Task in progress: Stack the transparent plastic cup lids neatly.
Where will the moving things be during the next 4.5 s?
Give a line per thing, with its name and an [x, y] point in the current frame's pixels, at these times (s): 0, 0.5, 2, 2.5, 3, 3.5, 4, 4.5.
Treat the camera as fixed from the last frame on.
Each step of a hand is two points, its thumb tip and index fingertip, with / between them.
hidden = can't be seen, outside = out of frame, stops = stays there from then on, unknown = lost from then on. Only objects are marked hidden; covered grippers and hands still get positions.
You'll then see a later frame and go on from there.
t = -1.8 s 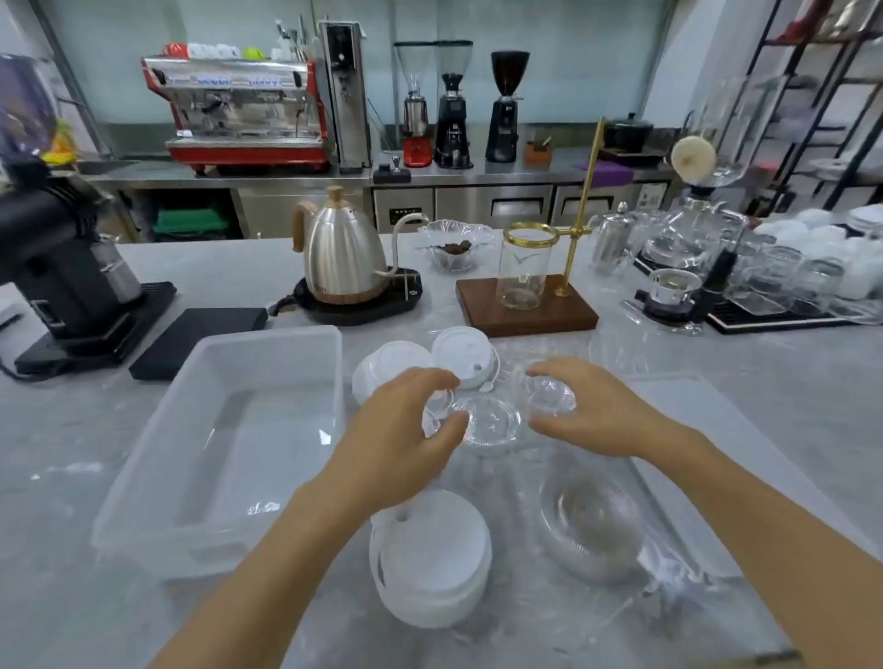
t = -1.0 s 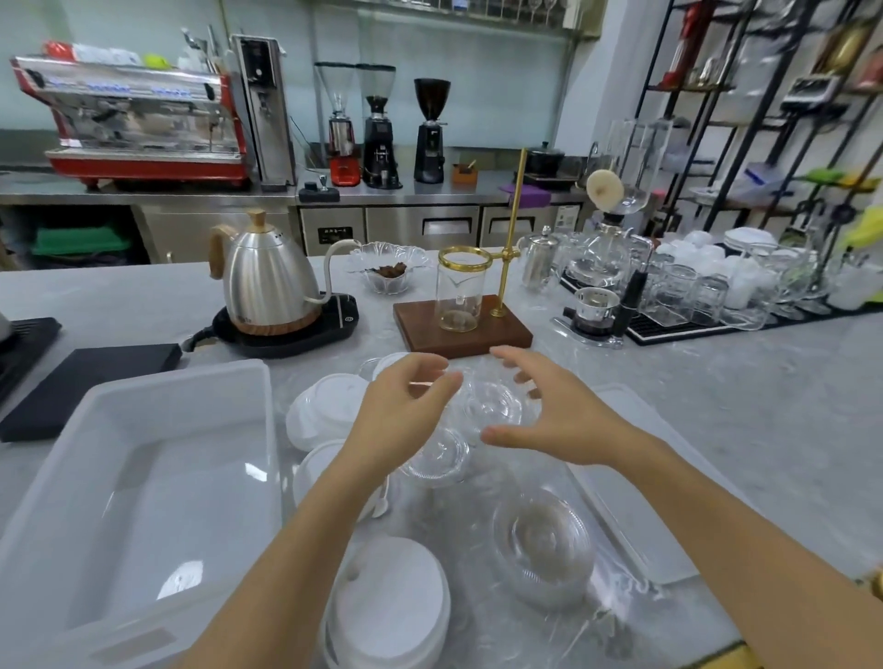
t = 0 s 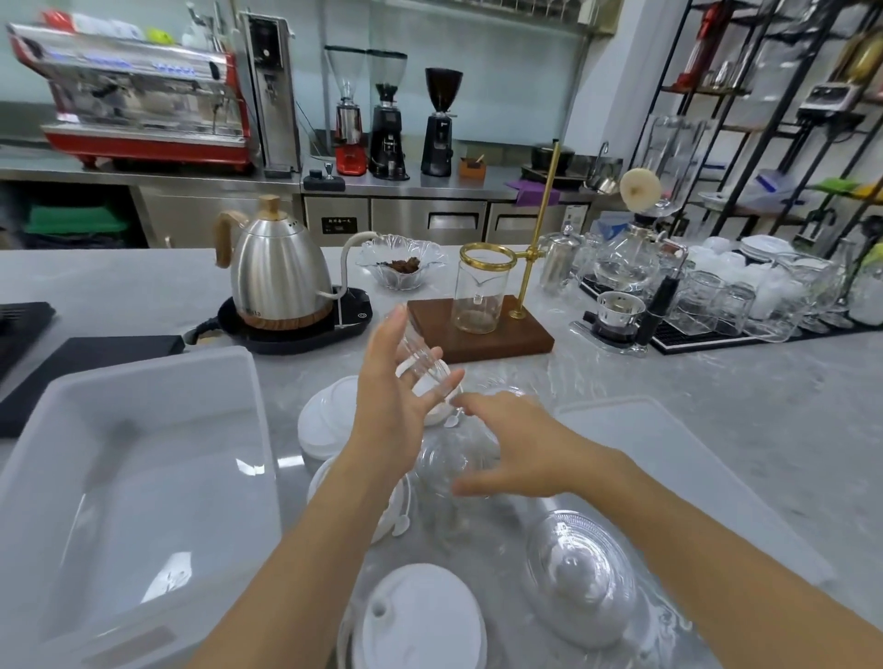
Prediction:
transparent plastic cup lid: [422, 361] [402, 365] [413, 376] [413, 380] [446, 383] [447, 377] [448, 384] [414, 388]
transparent plastic cup lid: [453, 459] [462, 454] [420, 379] [421, 383] hidden hidden hidden hidden
transparent plastic cup lid: [505, 408] [505, 408] [510, 410] [508, 407] [473, 374] [464, 374] [456, 383] hidden
left hand: [412, 312]/[417, 311] [384, 319]/[403, 310] [396, 330]/[427, 338] [397, 331]/[421, 346] [434, 333]/[479, 349] [435, 327]/[479, 344] [453, 333]/[483, 349] [404, 328]/[421, 340]
right hand: [447, 488]/[449, 398] [446, 493]/[447, 399] [496, 434]/[524, 368] [487, 440]/[516, 371] [462, 408]/[483, 332] [442, 421]/[464, 328] [430, 437]/[449, 344] [472, 410]/[489, 351]

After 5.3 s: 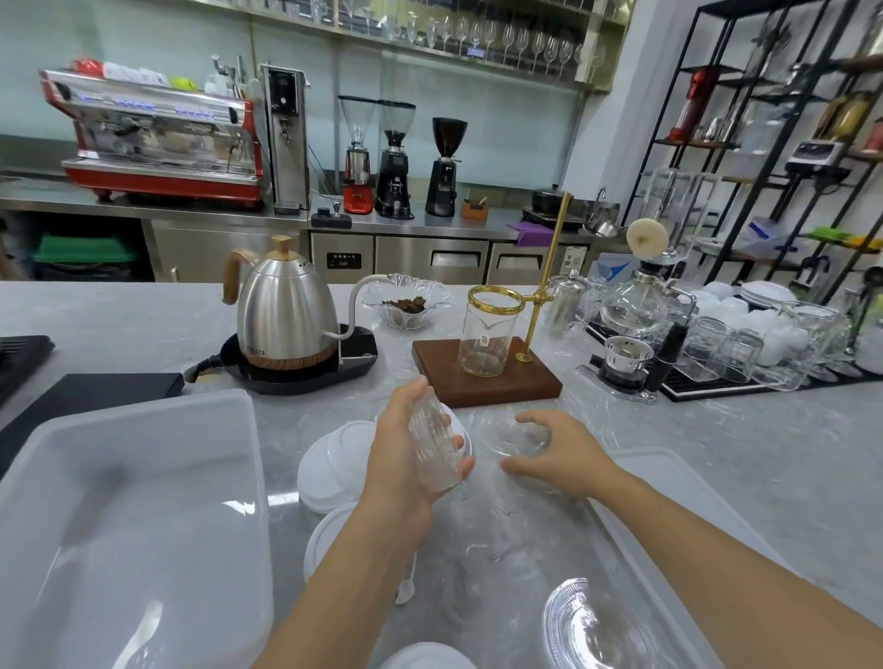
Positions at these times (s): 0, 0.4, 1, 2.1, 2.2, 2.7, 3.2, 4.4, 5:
transparent plastic cup lid: [432, 443] [444, 441] [476, 451] [471, 443] [473, 448] [480, 459] [461, 448] [455, 438] hidden
transparent plastic cup lid: [520, 439] [521, 385] [494, 405] [481, 441] [482, 446] hidden hidden hidden hidden
stack of transparent cup lids: [600, 629] [600, 629] [600, 629] [600, 629] [600, 629] [600, 629] [600, 629] [582, 507] [444, 369]
left hand: [430, 380]/[446, 394] [451, 374]/[460, 392] [483, 385]/[507, 393] [478, 383]/[498, 389] [482, 385]/[507, 397] [501, 402]/[512, 409] [478, 393]/[481, 398] [468, 382]/[472, 389] [424, 350]/[461, 340]
right hand: [499, 460]/[516, 414] [519, 412]/[521, 377] [496, 449]/[497, 373] [476, 496]/[482, 387] [479, 503]/[479, 390] [483, 509]/[489, 397] outside/[551, 545] [557, 575]/[548, 425] [432, 399]/[420, 306]

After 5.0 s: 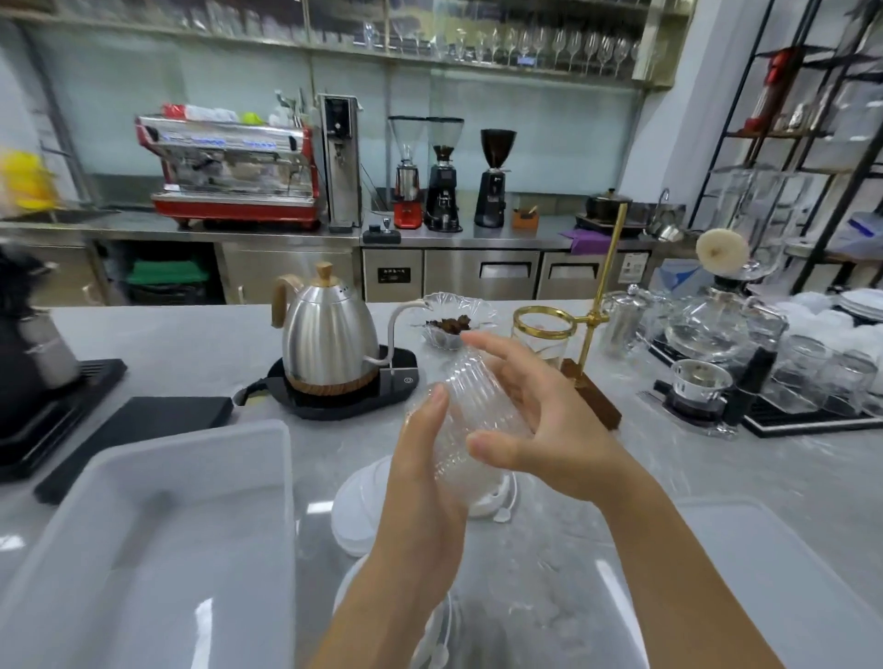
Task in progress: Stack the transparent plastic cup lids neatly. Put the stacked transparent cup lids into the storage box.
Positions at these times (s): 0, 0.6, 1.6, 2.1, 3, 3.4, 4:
stack of transparent cup lids: [477, 418] [482, 438] [452, 427] [460, 403] [198, 404] [144, 435] [151, 512]
left hand: [456, 394]/[499, 379] [462, 390]/[491, 385] [439, 389]/[478, 376] [430, 358]/[450, 358] [155, 409]/[167, 409] [74, 442]/[104, 444] [75, 490]/[123, 515]
right hand: [465, 451]/[455, 341] [468, 491]/[446, 370] [463, 378]/[430, 381] [475, 360]/[442, 355] [235, 405]/[238, 387] [172, 416]/[183, 423] [179, 469]/[185, 476]

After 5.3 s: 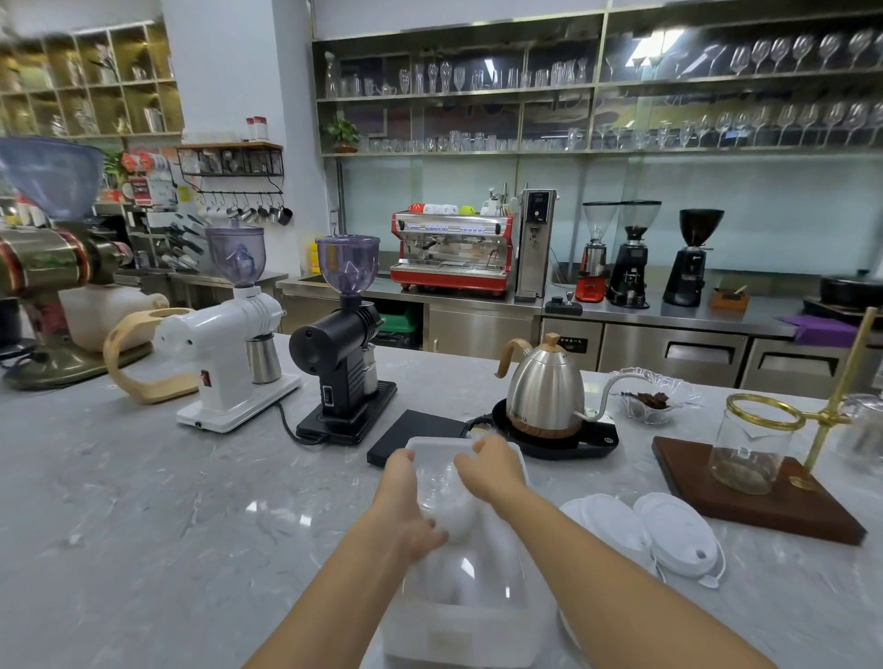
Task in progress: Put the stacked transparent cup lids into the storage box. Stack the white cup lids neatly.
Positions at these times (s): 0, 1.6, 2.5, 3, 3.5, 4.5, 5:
stack of white cup lids: hidden outside outside outside outside [449, 522] [436, 559]
left hand: [421, 449]/[426, 491] outside outside outside outside [424, 492]/[423, 484] [413, 555]/[410, 506]
right hand: [465, 458]/[472, 456] outside outside unknown

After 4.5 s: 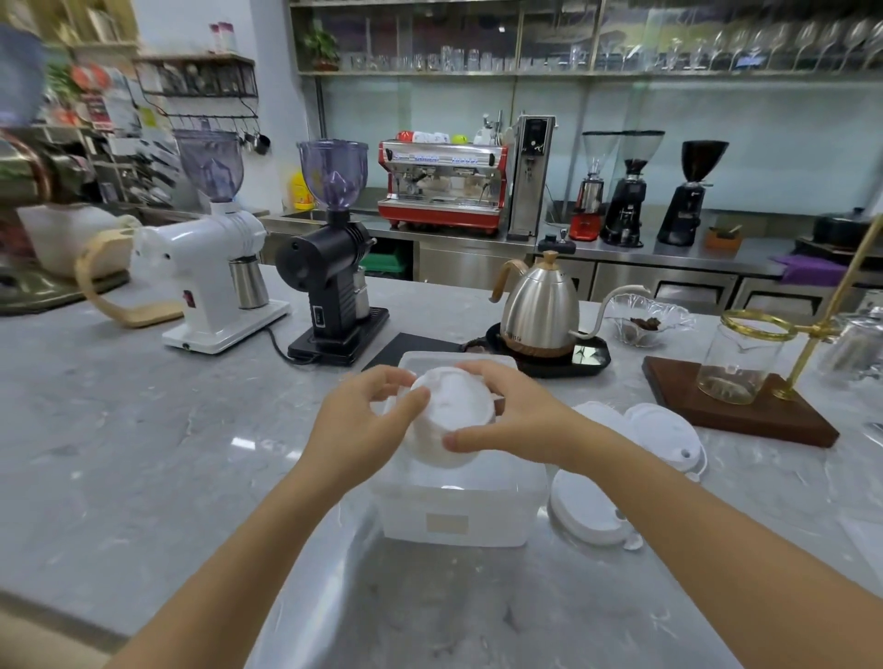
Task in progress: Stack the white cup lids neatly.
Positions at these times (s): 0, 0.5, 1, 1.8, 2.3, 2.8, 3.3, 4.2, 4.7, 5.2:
stack of white cup lids: [448, 414] [434, 454] [433, 461] [436, 461] [433, 474] stops
white cup lid: [590, 506] [590, 506] [590, 506] [590, 506] [590, 506] [606, 493] [643, 482] [609, 510] [601, 498] [600, 508]
white cup lid: [604, 423] [604, 423] [604, 423] [604, 423] [604, 423] [604, 423] [604, 423] [602, 425] [640, 400] [605, 492]
left hand: [422, 388]/[422, 382] [412, 451]/[407, 409] [411, 470]/[422, 433] [414, 466]/[426, 435] [638, 504]/[638, 470] [662, 515]/[559, 435] [708, 519]/[615, 424] [593, 455]/[639, 468] [580, 452]/[628, 459] [579, 442]/[630, 449]
right hand: [443, 441]/[445, 371] [436, 485]/[426, 428] [418, 475]/[419, 461] [436, 459]/[434, 433] [646, 396]/[643, 404] [700, 462]/[694, 452] [659, 473]/[657, 442] [590, 427]/[597, 386] [625, 423]/[614, 361] [601, 532]/[593, 459]

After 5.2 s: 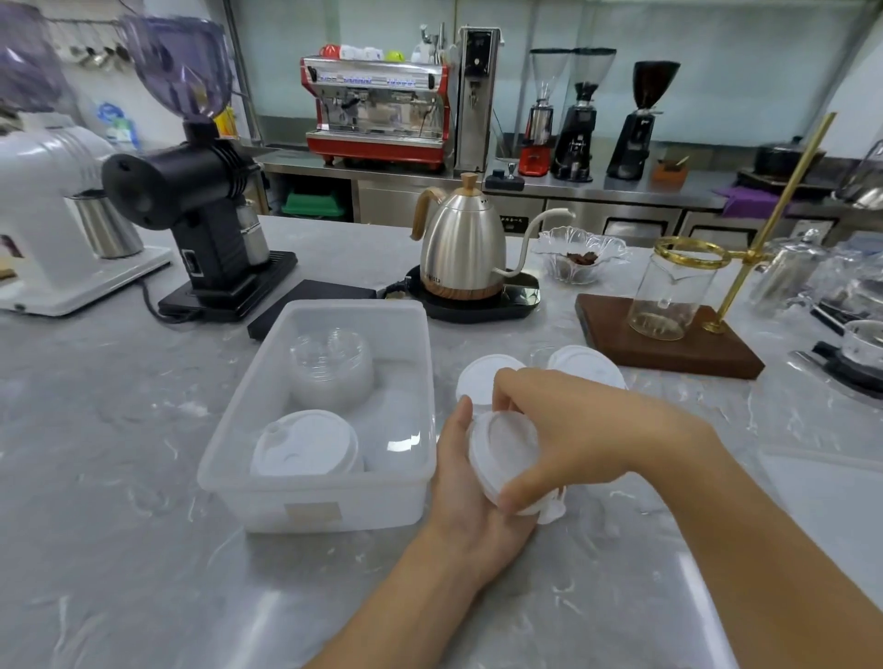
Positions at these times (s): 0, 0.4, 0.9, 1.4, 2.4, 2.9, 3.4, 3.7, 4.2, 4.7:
white cup lid: [508, 472] [518, 475] [524, 480] [510, 467] hidden hidden hidden hidden hidden hidden
white cup lid: [488, 379] [488, 379] [491, 380] [553, 348] [513, 452] [512, 450] [517, 454] [519, 453] [513, 447] [516, 458]
white cup lid: hidden hidden hidden [498, 379] [498, 379] [498, 379] [498, 379] [496, 381] [526, 324] [515, 423]
left hand: [484, 398]/[543, 402] [509, 403]/[548, 410] [513, 408]/[559, 431] [485, 396]/[539, 407] [504, 399]/[550, 398] [495, 397]/[554, 399] [516, 411]/[555, 421] [518, 415]/[555, 424] [505, 410]/[546, 421] [471, 378]/[550, 400]
right hand: [499, 506]/[498, 418] [490, 448]/[486, 396] [479, 412]/[485, 333] [540, 388]/[521, 294] [525, 511]/[482, 418] [502, 486]/[494, 407] [519, 361]/[520, 342] [482, 387]/[501, 349] [518, 333]/[521, 291] [511, 439]/[494, 382]

